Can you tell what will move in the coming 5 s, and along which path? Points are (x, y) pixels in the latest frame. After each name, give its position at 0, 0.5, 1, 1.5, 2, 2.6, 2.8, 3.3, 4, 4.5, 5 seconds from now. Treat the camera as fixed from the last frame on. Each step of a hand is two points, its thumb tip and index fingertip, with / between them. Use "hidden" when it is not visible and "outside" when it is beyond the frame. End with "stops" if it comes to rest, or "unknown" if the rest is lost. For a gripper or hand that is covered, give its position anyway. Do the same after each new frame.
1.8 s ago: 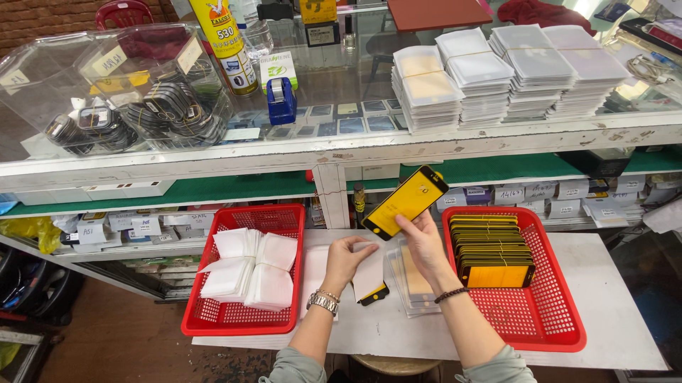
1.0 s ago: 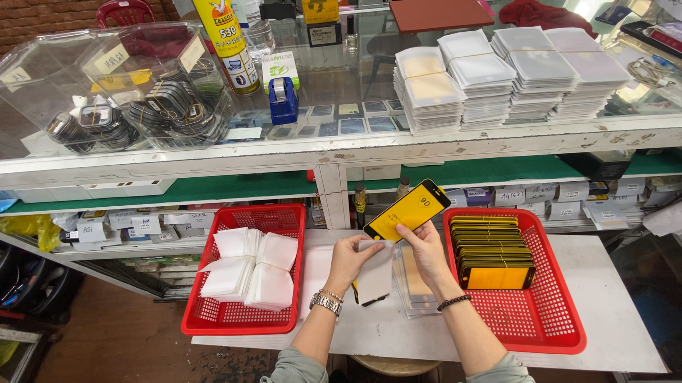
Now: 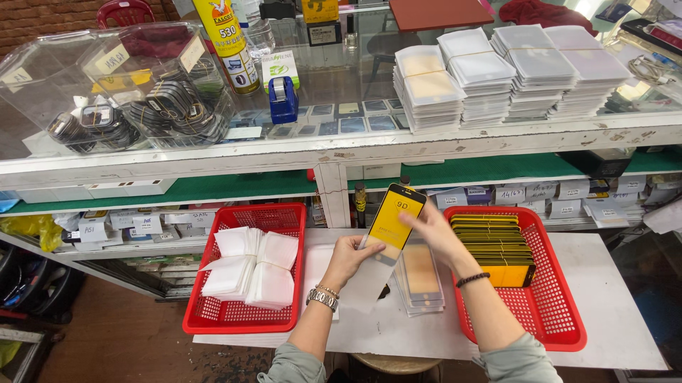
yellow and black screen protector: (392, 224) (405, 255) (412, 271) (412, 271) (412, 271) (412, 271) (412, 271) hidden hidden hidden hidden
translucent white sleeve: (371, 274) (405, 257) (412, 273) (412, 273) (412, 273) (412, 273) (412, 273) hidden hidden hidden hidden
yellow and black screen protector: (368, 275) (368, 275) (368, 275) (369, 258) (415, 203) (391, 220) (384, 247) (410, 267) stops
translucent white sleeve: hidden (322, 265) (322, 265) (330, 266) (364, 271) (375, 274) (381, 271) (411, 270) stops
yellow and black screen protector: hidden hidden hidden (365, 275) (365, 275) (365, 275) (365, 275) (365, 275) (380, 254) (406, 207) (398, 222)
translucent white sleeve: hidden hidden hidden hidden hidden hidden hidden (330, 268) (350, 280) (374, 265) (371, 285)
left hand: (382, 247)/(382, 247) (360, 235)/(350, 233) (337, 277)/(316, 247) (321, 268)/(316, 235) (369, 259)/(364, 261) (377, 252)/(380, 255) (378, 243)/(383, 244) (335, 270)/(313, 248) (344, 258)/(339, 250) (377, 251)/(374, 255) (377, 251)/(381, 254)
right hand: (402, 217)/(403, 201) (414, 252)/(415, 231) (362, 279)/(381, 254) (374, 277)/(386, 265) (407, 219)/(409, 208) (403, 217)/(403, 203) (396, 219)/(393, 206) (423, 265)/(415, 252) (376, 256)/(392, 240) (399, 224)/(403, 209) (409, 208)/(415, 186)

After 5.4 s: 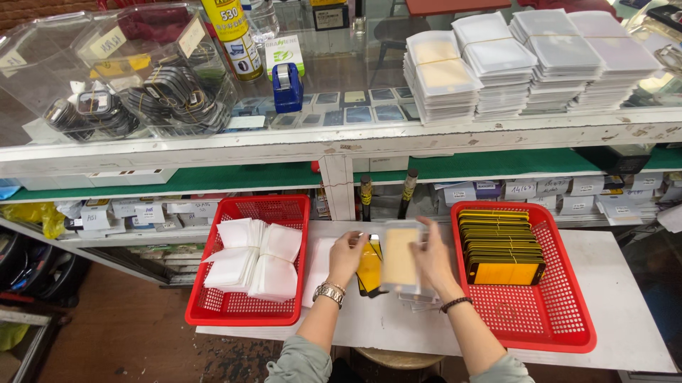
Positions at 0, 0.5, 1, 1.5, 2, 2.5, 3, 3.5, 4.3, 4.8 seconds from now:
yellow and black screen protector: (401, 255) (425, 268) (425, 268) (425, 268) (425, 268) (425, 268) (425, 268) hidden hidden hidden
translucent white sleeve: (401, 257) (425, 270) (425, 270) (425, 270) (425, 270) (425, 270) (425, 270) hidden hidden hidden
yellow and black screen protector: (370, 266) (370, 266) (371, 257) (376, 264) (411, 202) (406, 213) (379, 276) (424, 261) stops
translucent white sleeve: (318, 266) (318, 266) (318, 266) (338, 265) (376, 269) (375, 274) (379, 273) (424, 263) stops
yellow and black screen protector: hidden hidden hidden (374, 279) (374, 279) (374, 279) (374, 279) (374, 279) (393, 246) (386, 264)
translucent white sleeve: hidden hidden hidden hidden hidden hidden hidden (337, 261) (356, 265) (349, 261)
left hand: (369, 234)/(360, 234) (338, 269)/(312, 241) (331, 263)/(319, 241) (335, 253)/(332, 238) (382, 249)/(381, 248) (381, 248)/(383, 251) (385, 233)/(388, 237) (341, 269)/(321, 252) (357, 240)/(356, 241) (343, 235)/(349, 236)
right hand: (410, 247)/(414, 224) (371, 270)/(387, 249) (367, 282)/(389, 252) (384, 259)/(391, 250) (409, 216)/(412, 197) (405, 230)/(408, 207) (392, 238)/(390, 217) (412, 258)/(415, 243) (397, 248)/(400, 240) (385, 257)/(388, 248)

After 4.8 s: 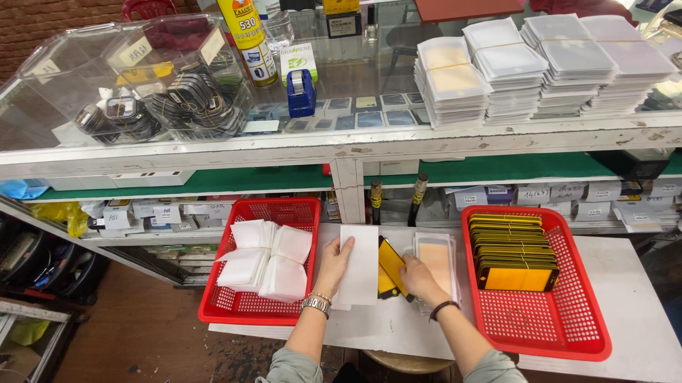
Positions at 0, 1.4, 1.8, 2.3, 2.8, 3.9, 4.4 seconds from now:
yellow and black screen protector: (395, 267) (393, 267) (428, 273) (435, 274) stops
translucent white sleeve: (359, 264) (392, 265) (428, 275) (435, 276) stops
yellow and black screen protector: hidden hidden (380, 253) (380, 250) (381, 255) (419, 205) (414, 223)
translucent white sleeve: hidden hidden (342, 260) (342, 260) (345, 264) (384, 256) (391, 273)
left hand: (353, 238)/(359, 239) (394, 229)/(398, 232) (353, 261)/(329, 246) (349, 277)/(326, 251) (334, 266)/(321, 230) (381, 237)/(386, 240) (396, 244)/(401, 246)
right hand: (394, 261)/(398, 252) (400, 246)/(397, 219) (437, 255)/(433, 233) (372, 272)/(401, 238) (387, 261)/(392, 262) (418, 223)/(419, 207) (430, 201)/(431, 178)

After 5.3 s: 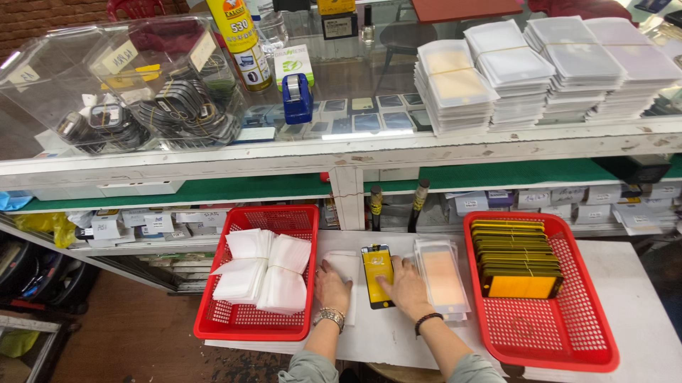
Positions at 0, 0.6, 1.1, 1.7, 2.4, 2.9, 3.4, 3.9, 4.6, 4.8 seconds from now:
yellow and black screen protector: (378, 276) (384, 268) (419, 231) (424, 216) (425, 219) (420, 240) (435, 267) (434, 270) hidden hidden
translucent white sleeve: (343, 268) (346, 280) (373, 268) (394, 268) (398, 267) (392, 284) (428, 268) (427, 273) hidden hidden
stack of sleeved screen protectors: (442, 280) (442, 280) (442, 280) (442, 280) (442, 280) (442, 280) (442, 280) (436, 279) (412, 257) (404, 268)
left hand: (353, 280)/(321, 256) (352, 271)/(320, 247) (376, 249)/(378, 252) (396, 265)/(394, 264) (399, 265)/(398, 264) (400, 257)/(402, 260) (410, 241)/(398, 241) (429, 265)/(418, 270) (394, 266)/(392, 244) (388, 275)/(388, 250)
right hand: (378, 276)/(394, 253) (381, 268)/(395, 254) (417, 236)/(419, 223) (413, 226)/(418, 210) (414, 228)/(420, 214) (423, 233)/(424, 216) (430, 263)/(444, 228) (434, 278)/(446, 249) (402, 262)/(417, 241) (395, 273)/(406, 252)

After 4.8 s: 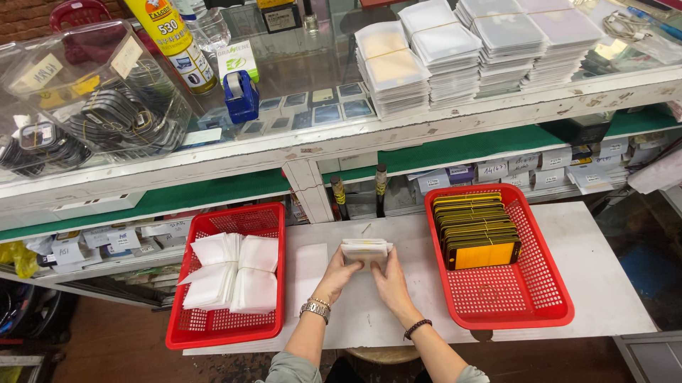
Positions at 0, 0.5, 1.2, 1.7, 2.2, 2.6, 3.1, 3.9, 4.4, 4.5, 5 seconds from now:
stack of sleeved screen protectors: (365, 253) (367, 255) (346, 246) (338, 258) (349, 256) (367, 261) (363, 223) (348, 95) stops
thin rubber band: (367, 229) (367, 229) (367, 229) (372, 236) (374, 251) (374, 236) (363, 219) (349, 93) stops
left hand: (364, 262)/(362, 238) (365, 268)/(360, 234) (344, 239)/(342, 231) (338, 249)/(347, 253) (347, 245)/(362, 244) (378, 255)/(373, 238) (368, 211)/(367, 202) (347, 108)/(331, 108) (457, 255)/(461, 237) (462, 265)/(467, 241) (472, 267)/(467, 240)
right hand: (369, 259)/(378, 238) (380, 256)/(392, 234) (379, 250)/(381, 231) (363, 236)/(369, 235) (376, 244)/(371, 245) (372, 214)/(364, 218) (382, 226)/(387, 208) (408, 173)/(404, 166) (486, 244)/(483, 234) (486, 253)/(483, 239) (488, 256)/(480, 242)

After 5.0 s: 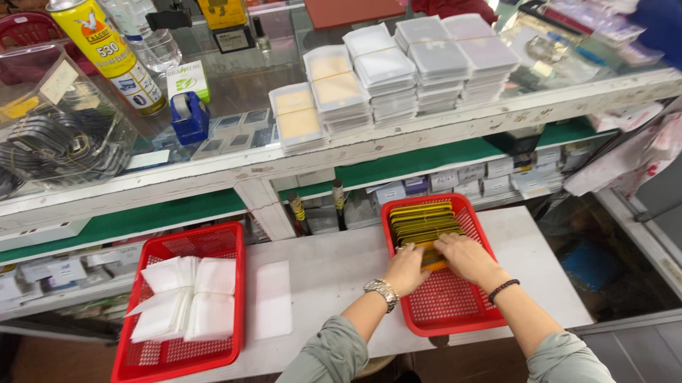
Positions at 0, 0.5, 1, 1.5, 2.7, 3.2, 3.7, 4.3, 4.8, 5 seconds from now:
bundle of yellow screen protectors: (430, 256) (394, 240) (331, 250) (300, 273) (315, 290) (315, 303) stops
thin rubber band: hidden hidden (342, 236) (317, 257) (363, 270) stops
yellow and black screen protector: hidden hidden hidden hidden (339, 280) (334, 280) (345, 221) (341, 221) (330, 231) (327, 246)
translucent white sleeve: (273, 299) (273, 299) (273, 299) (273, 299) (273, 299) (274, 291) (279, 284) (296, 289) (292, 299) (300, 301)
left hand: (432, 274)/(427, 248) (408, 243)/(413, 236) (344, 254)/(351, 247) (323, 273)/(330, 266) (296, 274)/(276, 262) (293, 288)/(268, 263) (301, 265)/(297, 268) (314, 262)/(318, 264) (315, 260)/(321, 264) (320, 254)/(326, 260)
right hand: (447, 261)/(439, 249) (409, 224)/(403, 206) (353, 238)/(357, 237) (319, 256)/(324, 256) (331, 268)/(335, 261) (331, 268)/(341, 248) (351, 219)/(358, 201) (351, 221)/(355, 201) (338, 229)/(337, 212) (339, 220)/(342, 197)

